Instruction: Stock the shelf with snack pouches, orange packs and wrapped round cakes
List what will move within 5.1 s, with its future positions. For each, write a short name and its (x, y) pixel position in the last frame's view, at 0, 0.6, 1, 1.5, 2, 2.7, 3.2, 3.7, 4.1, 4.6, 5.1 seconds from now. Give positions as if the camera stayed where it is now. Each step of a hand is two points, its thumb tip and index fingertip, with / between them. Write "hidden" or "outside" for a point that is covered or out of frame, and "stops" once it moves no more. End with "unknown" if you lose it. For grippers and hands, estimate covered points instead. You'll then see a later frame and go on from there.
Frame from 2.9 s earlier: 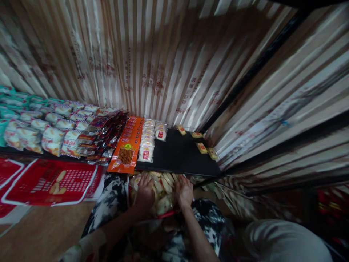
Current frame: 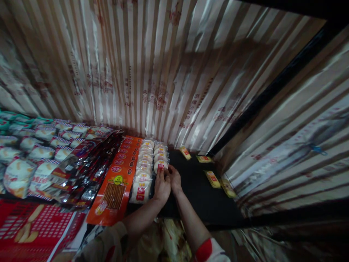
wrapped round white cake: hidden hidden hidden hidden hidden (179, 243) (179, 222) (165, 186) (161, 175) stops
left hand: (167, 177)/(164, 169) (167, 177)/(166, 171) (173, 198)/(176, 191) (177, 249)/(186, 246) (174, 251)/(181, 247) (169, 232)/(171, 225) (163, 227)/(164, 213) (167, 198)/(164, 188) (166, 186)/(163, 175) (165, 185)/(162, 175) (170, 207)/(172, 197)
right hand: (165, 168)/(164, 167) (168, 169)/(168, 166) (193, 206)/(191, 200) (190, 231)/(189, 224) (199, 248)/(195, 244) (196, 245)/(194, 233) (185, 224)/(183, 219) (171, 186)/(170, 185) (168, 175)/(167, 173) (167, 173)/(167, 171) (185, 211)/(184, 204)

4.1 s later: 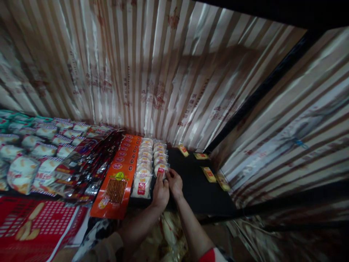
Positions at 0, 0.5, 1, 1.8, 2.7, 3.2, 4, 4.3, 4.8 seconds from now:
wrapped round white cake: hidden hidden hidden hidden hidden (181, 235) (174, 212) (168, 193) (162, 178)
left hand: (165, 181)/(162, 171) (164, 180)/(161, 171) (169, 200)/(171, 190) (166, 244)/(173, 235) (168, 247)/(177, 237) (170, 237)/(168, 215) (161, 221)/(161, 209) (163, 214)/(162, 199) (166, 192)/(161, 182)
right hand: (167, 171)/(166, 170) (166, 169)/(166, 167) (183, 203)/(182, 197) (185, 225)/(180, 217) (194, 232)/(188, 222) (194, 236)/(187, 224) (178, 215)/(177, 211) (172, 192)/(171, 190) (166, 179)/(165, 177)

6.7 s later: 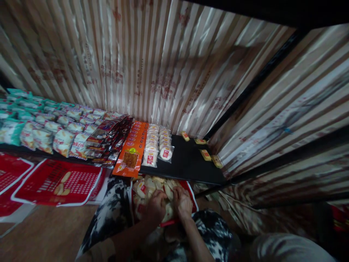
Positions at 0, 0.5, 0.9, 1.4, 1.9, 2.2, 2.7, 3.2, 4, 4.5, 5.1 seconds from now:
wrapped round white cake: hidden (175, 191) (171, 183) (171, 174) (168, 160) (167, 158) stops
left hand: (161, 200)/(167, 198) (166, 192)/(167, 180) (164, 185)/(166, 182) (164, 177)/(164, 171) (167, 175)/(167, 164) (167, 171)/(166, 163) (166, 171)/(166, 163) (167, 173)/(169, 164) (165, 209)/(171, 211) (163, 209)/(169, 210) (164, 187)/(161, 178)
right hand: (176, 190)/(173, 191) (185, 187)/(182, 189) (181, 182)/(182, 177) (176, 176)/(174, 176) (173, 161)/(172, 162) (172, 159)/(172, 160) (171, 158)/(172, 157) (174, 161)/(176, 158) (169, 197)/(169, 192) (178, 194)/(174, 191) (184, 183)/(180, 181)

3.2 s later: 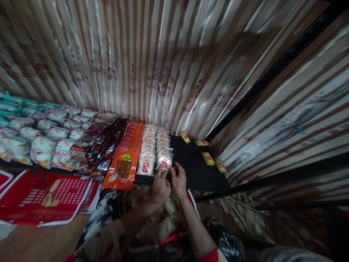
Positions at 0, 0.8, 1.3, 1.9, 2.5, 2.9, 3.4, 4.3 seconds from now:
wrapped round white cake: hidden hidden hidden (174, 202) (170, 192) (167, 174) (164, 168) (164, 165)
left hand: (164, 182)/(167, 172) (163, 230)/(170, 231) (160, 228)/(168, 229) (161, 202)/(158, 189) (162, 194)/(161, 193) (153, 191)/(156, 179) (152, 189)/(154, 176) (151, 190)/(155, 179)
right hand: (173, 168)/(175, 164) (168, 211)/(167, 204) (177, 207)/(173, 202) (184, 198)/(179, 194) (175, 194)/(175, 187) (172, 174)/(173, 171) (169, 170)/(175, 162) (163, 173)/(165, 163)

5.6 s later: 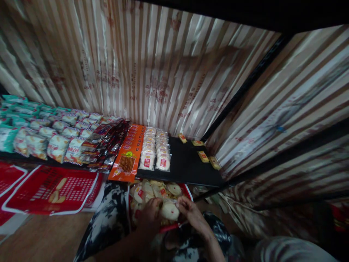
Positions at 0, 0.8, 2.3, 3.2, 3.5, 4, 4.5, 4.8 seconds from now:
wrapped round white cake: (170, 211) (160, 181) (149, 175) (148, 164) (149, 163) stops
left hand: (160, 212)/(163, 202) (155, 187)/(154, 179) (141, 186)/(141, 179) (147, 178)/(148, 167) (148, 177)/(149, 166) (152, 175)/(154, 164) stops
right hand: (176, 204)/(179, 209) (165, 180)/(166, 182) (152, 175)/(154, 176) (162, 162)/(163, 157) (161, 160)/(166, 153) (160, 160)/(165, 153) (165, 161)/(169, 154) (164, 160)/(169, 154)

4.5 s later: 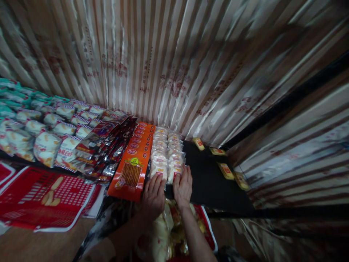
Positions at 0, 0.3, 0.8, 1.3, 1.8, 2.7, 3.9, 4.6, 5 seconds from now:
left hand: (161, 191)/(165, 180) (161, 192)/(165, 179) (164, 193)/(166, 181) (164, 191)/(165, 179) (165, 191)/(165, 179) (162, 188)/(166, 179) (161, 192)/(164, 179) (175, 217)/(184, 205) (180, 219)/(179, 205)
right hand: (179, 174)/(183, 165) (178, 174)/(184, 166) (162, 163)/(161, 155) (148, 152)/(149, 151) (149, 142)/(151, 143) (149, 135)/(152, 136) (201, 214)/(199, 210) (199, 219)/(193, 208) (204, 225)/(199, 212)

